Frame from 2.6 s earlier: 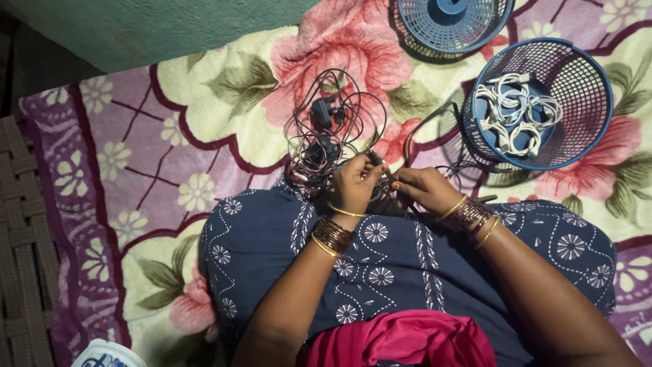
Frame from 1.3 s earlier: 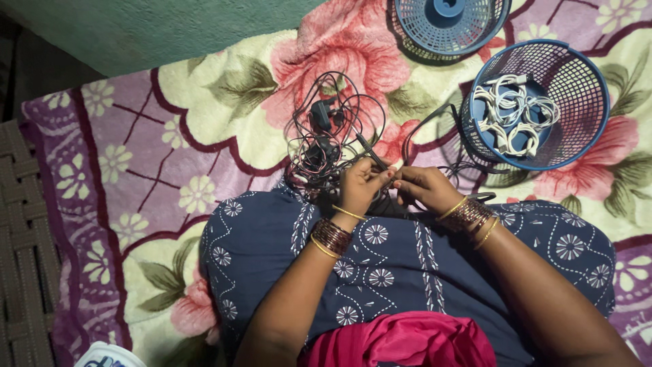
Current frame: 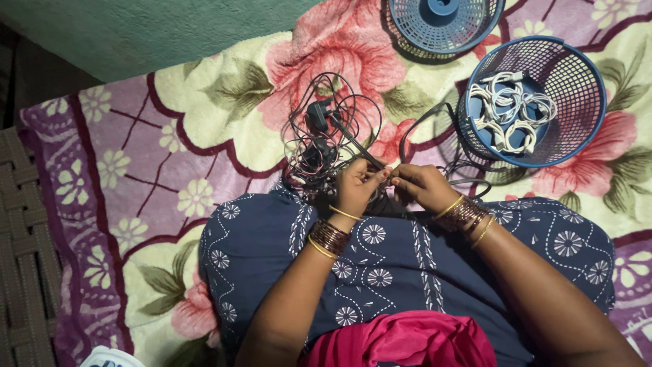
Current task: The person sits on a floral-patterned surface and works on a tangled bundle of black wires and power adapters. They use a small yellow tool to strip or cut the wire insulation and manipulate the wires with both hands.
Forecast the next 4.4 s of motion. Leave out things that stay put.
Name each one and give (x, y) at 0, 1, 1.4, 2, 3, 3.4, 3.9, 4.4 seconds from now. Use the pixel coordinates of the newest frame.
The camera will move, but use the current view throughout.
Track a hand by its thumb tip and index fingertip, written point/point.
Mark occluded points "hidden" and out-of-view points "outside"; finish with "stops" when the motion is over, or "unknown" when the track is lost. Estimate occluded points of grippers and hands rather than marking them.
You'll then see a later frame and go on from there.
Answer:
left hand: (386, 171)/(384, 165) (387, 174)/(383, 170) (370, 162)/(367, 154) (380, 168)/(376, 164) (365, 159)/(363, 157) (342, 151)/(344, 149) (356, 155)/(358, 151) (362, 160)/(360, 157)

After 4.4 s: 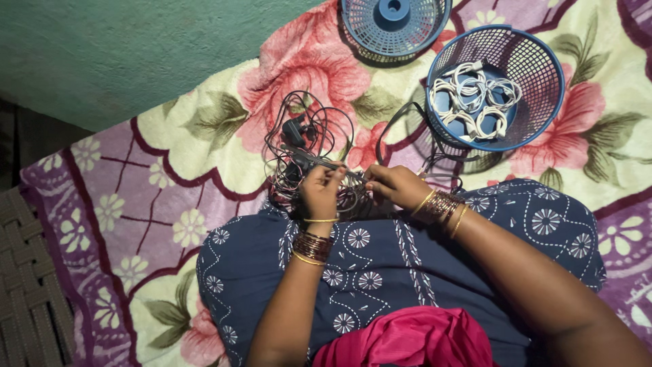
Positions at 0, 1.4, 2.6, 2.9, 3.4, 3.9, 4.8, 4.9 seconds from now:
left hand: (342, 169)/(341, 166) (333, 166)/(325, 155) (346, 167)/(352, 155) (333, 165)/(335, 153) (348, 170)/(343, 160) (365, 180)/(361, 177) (363, 175)/(361, 169) (359, 170)/(356, 168)
right hand: (369, 185)/(371, 185) (368, 191)/(373, 190) (370, 192)/(369, 191) (371, 195)/(373, 193) (369, 193)/(366, 184) (374, 183)/(380, 185) (384, 173)/(381, 166) (384, 181)/(376, 172)

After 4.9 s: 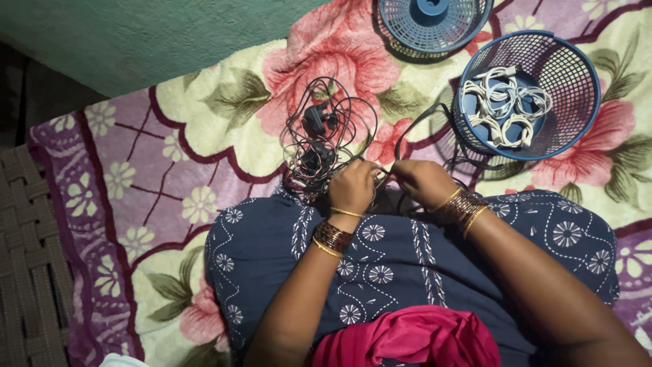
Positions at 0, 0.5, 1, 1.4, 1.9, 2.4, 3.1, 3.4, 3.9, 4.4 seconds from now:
tangled bundle of black wires and adapters: (330, 152) (329, 146) (325, 138) stops
left hand: (377, 169)/(374, 167) (372, 165)/(370, 162) (376, 169)/(369, 169) (380, 171)/(374, 169) (365, 156)/(362, 156) (372, 164)/(368, 162) (377, 166)/(370, 165) (374, 167)/(368, 165) (368, 165)/(367, 164) (375, 166)/(370, 167)
right hand: (401, 183)/(394, 174) (395, 175)/(396, 171) (403, 156)/(402, 153) (399, 168)/(391, 160) (398, 172)/(383, 164) (401, 162)/(398, 157) (391, 170)/(390, 162) (390, 166)/(391, 162) (389, 165)/(389, 160) (384, 171)/(386, 167)

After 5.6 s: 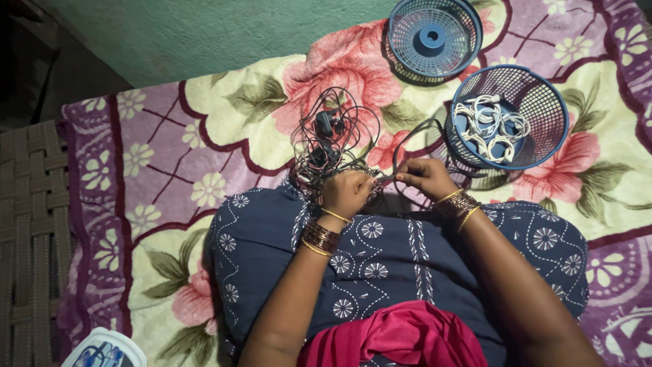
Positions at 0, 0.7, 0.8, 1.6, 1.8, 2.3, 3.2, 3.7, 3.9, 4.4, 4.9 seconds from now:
left hand: (374, 179)/(369, 180) (380, 186)/(378, 185) (382, 188)/(379, 187) (368, 181)/(364, 182) (359, 176)/(353, 178) (381, 195)/(377, 191) (373, 188)/(370, 190) (376, 189)/(373, 188) (379, 188)/(376, 187) (377, 191)/(374, 192) (376, 190)/(371, 191)
right hand: (399, 179)/(402, 180) (396, 183)/(398, 182) (396, 182)/(399, 181) (398, 185)/(404, 184) (397, 186)/(404, 185) (390, 194)/(393, 190) (390, 194)/(393, 190) (395, 193)/(403, 193) (393, 192)/(401, 193) (397, 195)/(396, 192) (390, 198)/(400, 192)

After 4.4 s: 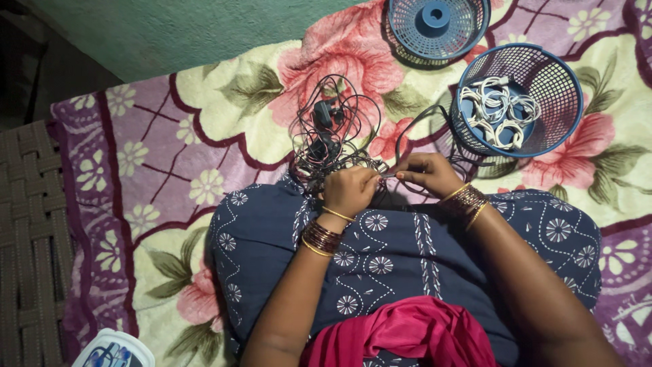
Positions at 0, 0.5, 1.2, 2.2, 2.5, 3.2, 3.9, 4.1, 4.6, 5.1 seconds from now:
left hand: (378, 177)/(375, 177) (377, 175)/(372, 175) (386, 186)/(383, 183) (385, 189)/(381, 189) (379, 184)/(374, 185) (384, 189)/(377, 188) (388, 194)/(382, 194) (382, 190)/(374, 188) (348, 172)/(334, 175) (369, 187)/(367, 176)
right hand: (400, 179)/(398, 175) (392, 183)/(403, 176) (389, 187)/(393, 183) (394, 189)/(405, 184) (392, 190)/(403, 189) (398, 191)/(397, 190) (394, 190)/(406, 187) (398, 191)/(404, 189) (405, 185)/(406, 185) (388, 194)/(391, 191)

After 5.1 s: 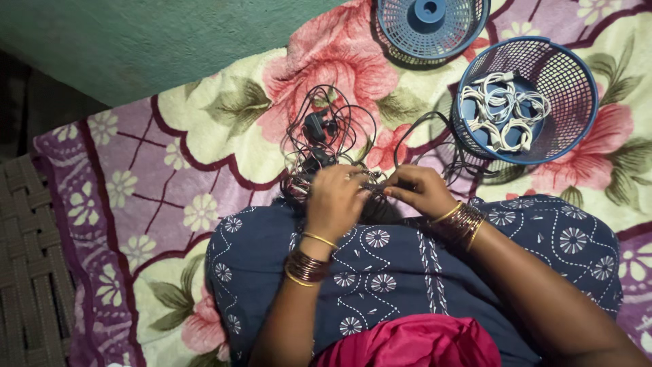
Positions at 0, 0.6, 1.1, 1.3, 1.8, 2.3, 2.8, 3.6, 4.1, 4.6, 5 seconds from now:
left hand: (366, 192)/(363, 180) (381, 197)/(375, 198) (379, 191)/(374, 194) (371, 187)/(366, 189) (378, 194)/(374, 192) (381, 195)/(375, 197) (376, 192)/(372, 192) stops

